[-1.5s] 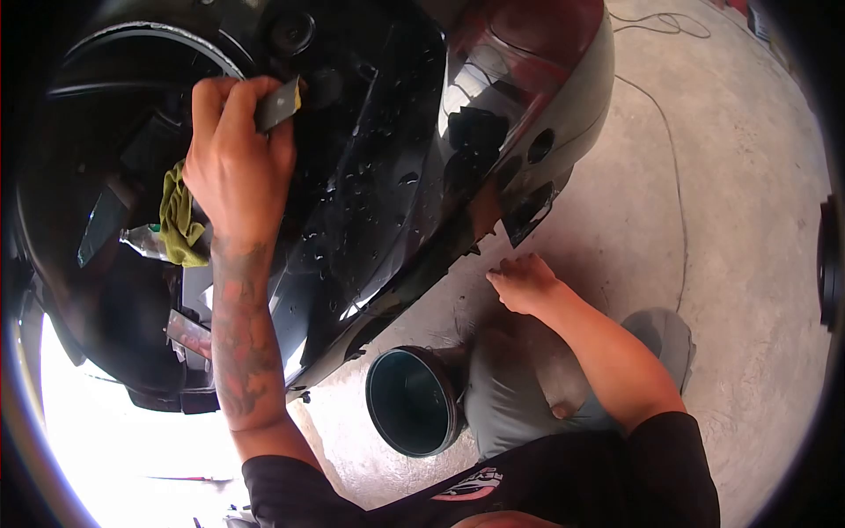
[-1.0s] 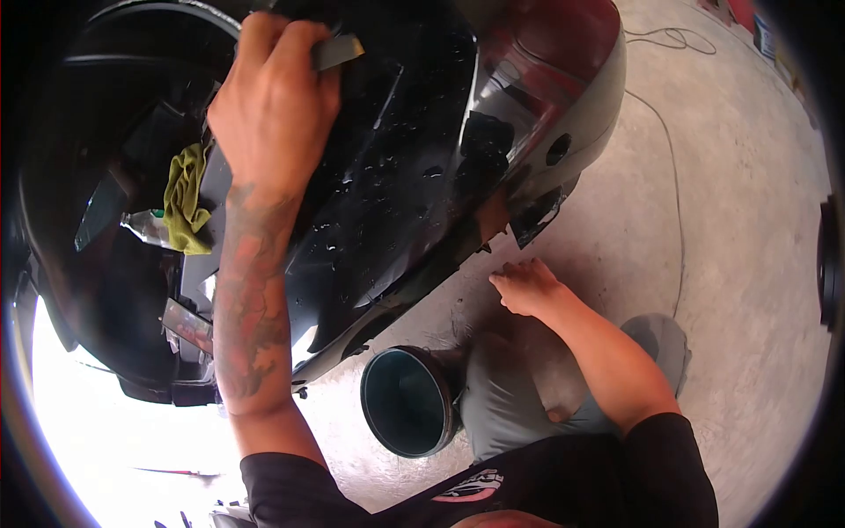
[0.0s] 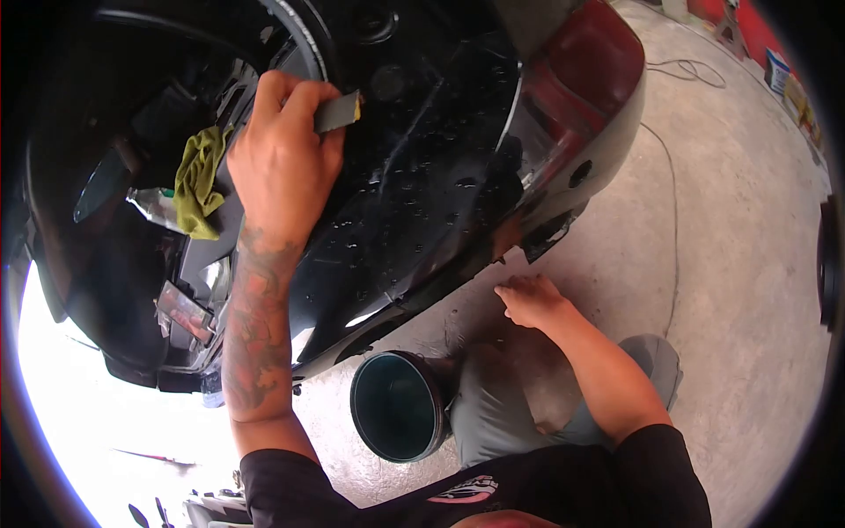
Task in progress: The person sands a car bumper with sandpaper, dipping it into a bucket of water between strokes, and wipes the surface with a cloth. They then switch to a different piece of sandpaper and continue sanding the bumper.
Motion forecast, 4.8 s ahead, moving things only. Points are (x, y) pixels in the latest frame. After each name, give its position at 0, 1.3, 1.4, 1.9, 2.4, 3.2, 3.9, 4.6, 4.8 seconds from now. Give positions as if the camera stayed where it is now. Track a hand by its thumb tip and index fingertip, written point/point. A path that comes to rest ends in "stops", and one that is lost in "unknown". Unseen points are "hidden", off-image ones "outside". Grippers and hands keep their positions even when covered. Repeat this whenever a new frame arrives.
grey sandpaper sheet with yellow backing: (337, 112) (349, 101) (350, 102) (360, 87) (357, 99) (371, 108) (318, 112) (372, 117) (376, 126)
left hand: (340, 111)/(336, 92) (323, 123)/(314, 119) (326, 126)/(317, 122) (332, 107)/(323, 90) (335, 110)/(326, 114) (355, 108)/(344, 102) (371, 118)/(364, 108) (365, 134)/(354, 123) (360, 136)/(351, 126)

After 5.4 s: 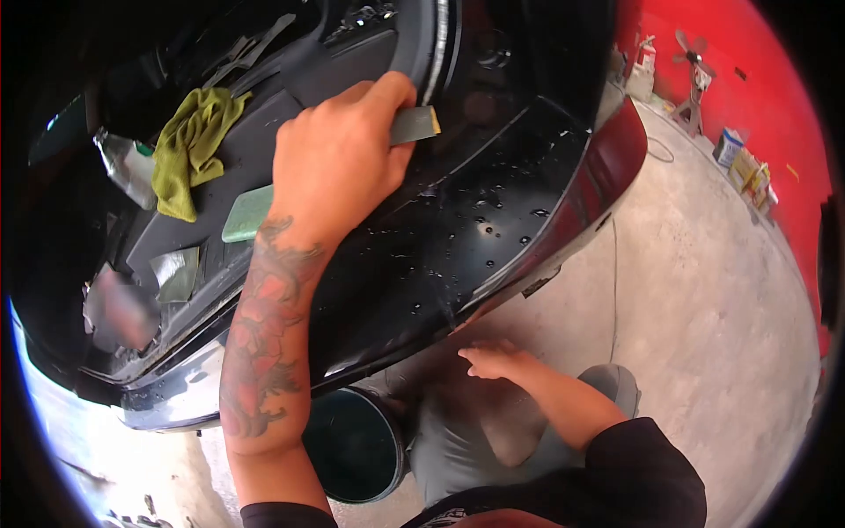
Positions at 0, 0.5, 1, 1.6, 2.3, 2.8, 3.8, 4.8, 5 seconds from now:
grey sandpaper sheet with yellow backing: (415, 124) (448, 153) (477, 93) (456, 153) (507, 85) (495, 90) (449, 79) (548, 84) (500, 91)
left hand: (398, 131)/(400, 105) (411, 160)/(432, 130) (432, 99)/(423, 93) (426, 144)/(442, 124) (463, 81)/(487, 62) (464, 84)/(482, 68) (444, 78)/(449, 56) (505, 68)/(498, 70) (458, 87)/(450, 83)
right hand: (470, 373)/(464, 354) (478, 363)/(471, 340) (478, 364)/(470, 339) (474, 360)/(471, 341) (468, 357)/(465, 340) (472, 351)/(470, 339) (471, 352)/(470, 335) (475, 353)/(466, 330) (478, 353)/(471, 329)

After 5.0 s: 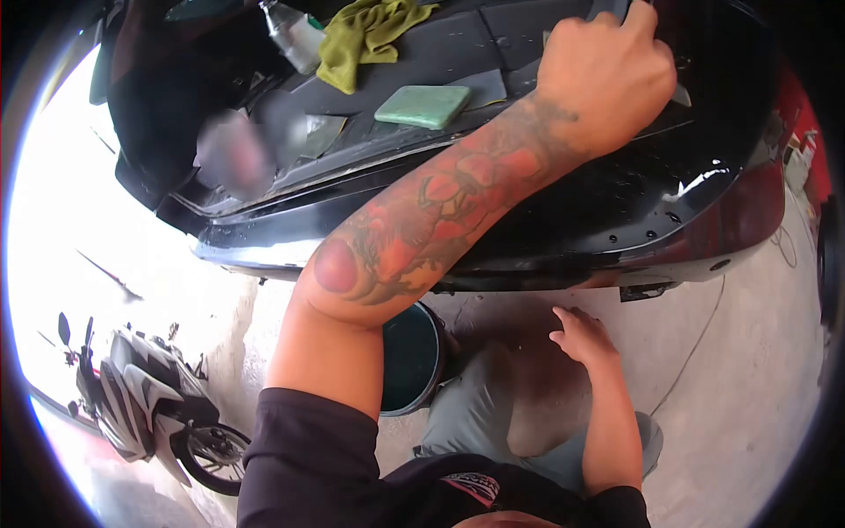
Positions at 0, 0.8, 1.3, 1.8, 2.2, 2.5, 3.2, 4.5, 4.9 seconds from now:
grey sandpaper sheet with yellow backing: (680, 94) (341, 118) (341, 144) (330, 144) (329, 146) (321, 149) stops
yellow-green cloth: (364, 34) (364, 34) (364, 34) (372, 30) outside (565, 31) (629, 353) (575, 377) (577, 359)
left hand: (644, 73)/(637, 66) (322, 134)/(318, 106) (353, 163)/(329, 132) (334, 155)/(316, 145) (335, 162)/(319, 142) unknown
right hand: (553, 334)/(558, 310) (558, 360)/(562, 331) (343, 183)/(313, 117) (356, 9)/outside unknown

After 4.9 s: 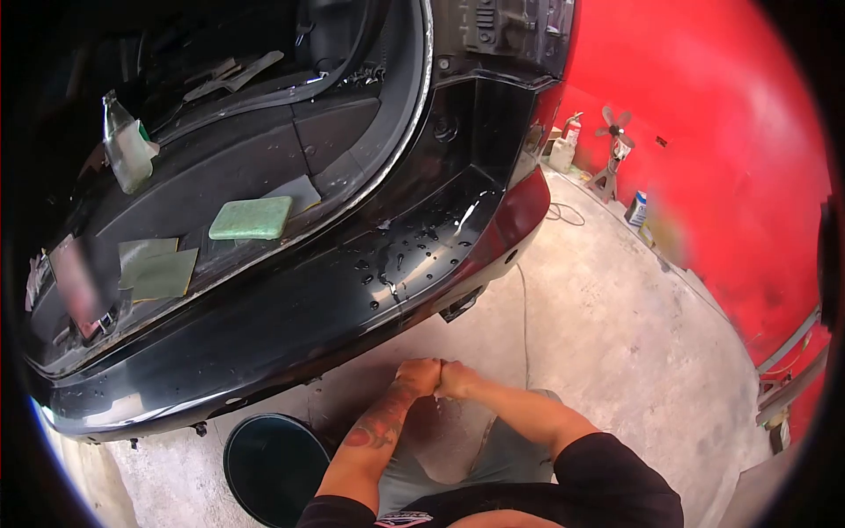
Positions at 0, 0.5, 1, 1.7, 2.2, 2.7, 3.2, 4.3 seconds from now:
yellow-green cloth: (436, 386) (426, 372) (427, 370) (489, 355) (463, 128) (368, 246) (457, 185) (420, 247)
left hand: (434, 384)/(435, 369) (433, 389)/(427, 375) (411, 368)/(399, 373) (381, 375)/(376, 369) (315, 399)/(313, 400) stops
right hand: (437, 394)/(438, 370) (430, 385)/(433, 350) (461, 354)/(460, 344) (516, 330)/(503, 323) (439, 131)/(443, 96) (339, 288)/(321, 263) (455, 195)/(441, 178) (416, 246)/(399, 220)

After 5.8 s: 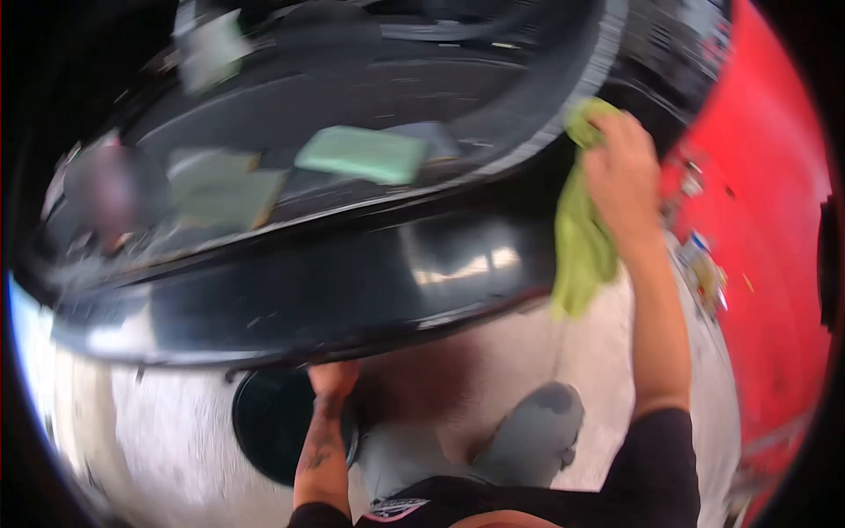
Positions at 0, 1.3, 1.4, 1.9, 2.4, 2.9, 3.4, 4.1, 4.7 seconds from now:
yellow-green cloth: (585, 205) (317, 366) (345, 341) (192, 354) (88, 343) (89, 336) (312, 310) (650, 239) (660, 236)
left hand: (352, 356)/(348, 352) (420, 302)/(390, 263) (466, 296)/(446, 247) (259, 343)/(222, 291) (80, 322)/(74, 304) (78, 314)/(71, 304) (305, 328)/(272, 273) (590, 222)/(583, 162) (571, 210)/(587, 160)
right hand: (600, 144)/(594, 117) (571, 249)/(560, 232) (577, 236)/(566, 219) (536, 229)/(530, 217) (562, 229)/(558, 214) (547, 249)/(542, 235) (537, 373)/(541, 366) (554, 384)/(548, 374) (549, 403)/(541, 392)

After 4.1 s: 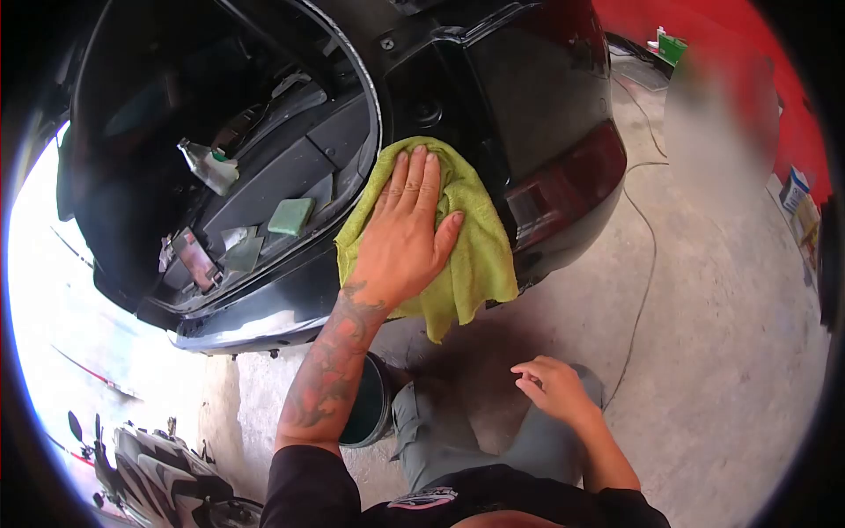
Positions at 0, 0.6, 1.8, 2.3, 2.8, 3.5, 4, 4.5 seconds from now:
grey sandpaper sheet with yellow backing: (243, 255) (243, 255) (243, 255) (243, 255) (246, 255) (192, 198) (297, 386) (324, 374)
yellow-green cloth: (433, 238) (441, 231) (302, 374) (240, 187) (221, 212) stops
left hand: (455, 216)/(429, 156) (424, 212)/(429, 153) (301, 394)/(303, 362) (253, 311)/(239, 299) (244, 278)/(239, 270) (239, 271)/(233, 266) (286, 378)/(288, 356) (375, 409)/(373, 404)
right hand: (519, 385)/(515, 374) (526, 405)/(521, 391) (336, 382)/(318, 326) (264, 166)/(247, 139) (244, 234)/(246, 227) (202, 168)/(198, 159) (333, 417)/(308, 403) (450, 421)/(444, 403)

